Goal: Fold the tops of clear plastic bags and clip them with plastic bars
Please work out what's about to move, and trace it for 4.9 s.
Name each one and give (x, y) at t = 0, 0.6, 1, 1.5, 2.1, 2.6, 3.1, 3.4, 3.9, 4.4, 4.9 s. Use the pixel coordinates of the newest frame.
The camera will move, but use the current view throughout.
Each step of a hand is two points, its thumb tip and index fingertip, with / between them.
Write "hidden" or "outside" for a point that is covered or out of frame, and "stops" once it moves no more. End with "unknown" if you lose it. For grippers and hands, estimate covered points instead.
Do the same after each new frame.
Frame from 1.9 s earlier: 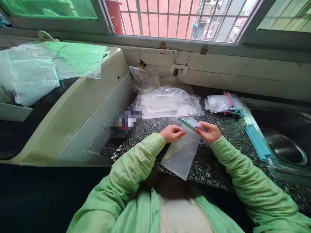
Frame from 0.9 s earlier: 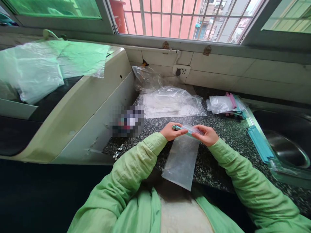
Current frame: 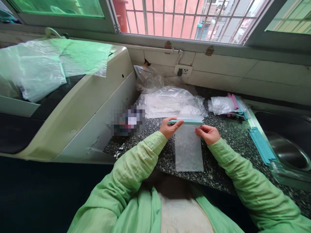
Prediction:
teal plastic clip bar: (186, 122) (182, 119) (182, 118) (181, 116) (180, 116) (177, 113) (175, 113) (175, 112) (171, 109) (171, 110) (166, 107)
small frosted plastic bag: (189, 145) (187, 142) (188, 142) (187, 139) (187, 137) (185, 134) (186, 133) (184, 132) (182, 130) (181, 129) (177, 125)
left hand: (185, 121)/(177, 124) (182, 117)/(173, 122) (183, 118)/(172, 124) (179, 115)/(171, 121) (178, 114)/(170, 120) (174, 111)/(169, 118) (174, 112)/(167, 119) (174, 111)/(167, 118) (170, 108)/(166, 114) (170, 108)/(164, 114) (165, 106)/(160, 114)

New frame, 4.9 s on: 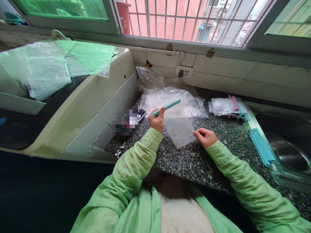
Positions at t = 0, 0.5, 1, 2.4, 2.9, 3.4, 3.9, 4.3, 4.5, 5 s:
teal plastic clip bar: (167, 107) (167, 107) (175, 111) (183, 121) (189, 128) (228, 102) (254, 88) (249, 98) (245, 102) (241, 103)
small frosted plastic bag: (177, 126) (177, 125) (181, 132) (182, 144) (181, 150) (211, 115) (232, 98) (231, 98) (227, 101) (224, 103)
left hand: (165, 106)/(161, 114) (165, 106)/(161, 114) (170, 109)/(166, 116) (181, 117)/(174, 123) (187, 126)/(181, 127) (202, 124)/(198, 122) (222, 99)/(220, 100) (223, 102)/(220, 101) (218, 103)/(214, 101) (203, 109)/(203, 111)
right hand: (193, 132)/(194, 136) (192, 134)/(192, 137) (192, 134)/(192, 136) (194, 131)/(195, 130) (197, 135)/(199, 133) (231, 113)/(234, 115) (252, 98)/(253, 102) (246, 101)/(247, 105) (241, 103)/(243, 108) (236, 95)/(240, 98)

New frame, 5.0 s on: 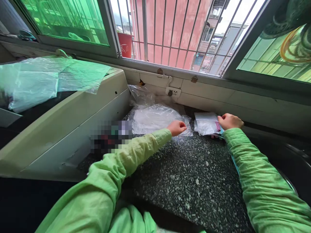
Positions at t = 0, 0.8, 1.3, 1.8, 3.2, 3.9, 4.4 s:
large clear zip bag: (160, 118) (157, 118) (162, 118) (160, 152) (160, 164) (156, 163) (162, 164)
left hand: (186, 129)/(186, 131) (144, 111)/(141, 114) (148, 125)/(145, 129) (162, 185)/(158, 187) (146, 132)/(145, 134) (144, 130)/(143, 131) (144, 131)/(143, 134)
right hand: (217, 117)/(220, 120) (167, 123)/(171, 124) (174, 122)/(176, 125) (185, 142)/(184, 143) (177, 154)/(179, 155) (174, 157)/(178, 160) (189, 159)/(192, 163)

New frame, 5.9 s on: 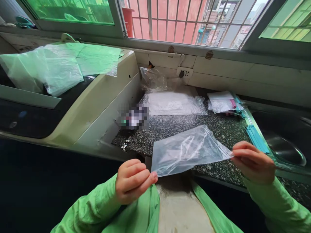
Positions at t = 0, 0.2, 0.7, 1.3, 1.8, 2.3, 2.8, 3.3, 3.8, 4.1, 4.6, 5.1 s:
large clear zip bag: (187, 151) (190, 156) (189, 157) (188, 156) (189, 153) (189, 154) (188, 155) (186, 153) (203, 149) (198, 147) (193, 145) (196, 145)
left hand: (154, 174)/(157, 178) (159, 179)/(160, 182) (162, 181)/(164, 180) (164, 183)/(164, 182) (166, 183)/(166, 178) (162, 130)/(161, 129) (163, 129)/(162, 130) (163, 128)/(162, 129) (170, 144)/(167, 146) (172, 158)/(169, 159) (164, 130)/(162, 133) (168, 128)/(167, 130)

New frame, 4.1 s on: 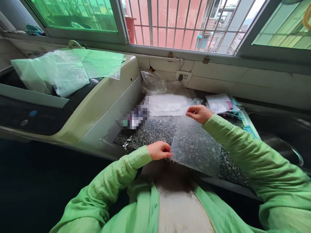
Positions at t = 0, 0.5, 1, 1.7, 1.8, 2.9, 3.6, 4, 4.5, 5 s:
large clear zip bag: (195, 145) (191, 144) (194, 144) (194, 146) (193, 148) (190, 155) (189, 154) (190, 153) (190, 156) (189, 157)
left hand: (171, 156)/(168, 157) (163, 129)/(162, 132) (167, 128)/(166, 130) (172, 129)/(168, 133) (172, 130)/(168, 134) (175, 135)/(170, 139) (175, 134)/(168, 139) (176, 133)/(169, 139) (179, 131)/(174, 136) (184, 130)/(177, 135)
right hand: (185, 114)/(188, 115) (198, 114)/(200, 116) unknown

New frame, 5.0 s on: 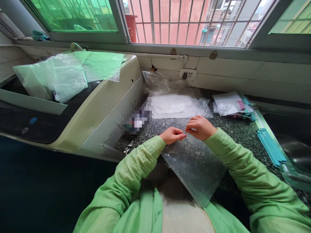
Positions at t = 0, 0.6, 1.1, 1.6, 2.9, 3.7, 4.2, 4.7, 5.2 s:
large clear zip bag: (195, 166) (196, 164) (195, 164) (193, 166) (193, 163) (190, 166) (189, 166) (188, 166) (188, 163)
left hand: (189, 136)/(181, 141) (188, 137)/(180, 141) (188, 137)/(180, 142) (187, 136)/(181, 141) (186, 135)/(181, 139) (186, 132)/(181, 137) (186, 132)/(180, 137) (184, 133)/(179, 137) (182, 129)/(178, 134)
right hand: (186, 130)/(187, 132) (189, 128)/(189, 129) (189, 125)/(190, 127) (186, 128)/(187, 130) (189, 124)/(191, 126) (185, 126)/(186, 129) (184, 127)/(186, 129) (183, 127)/(185, 129) (185, 127)/(189, 130)

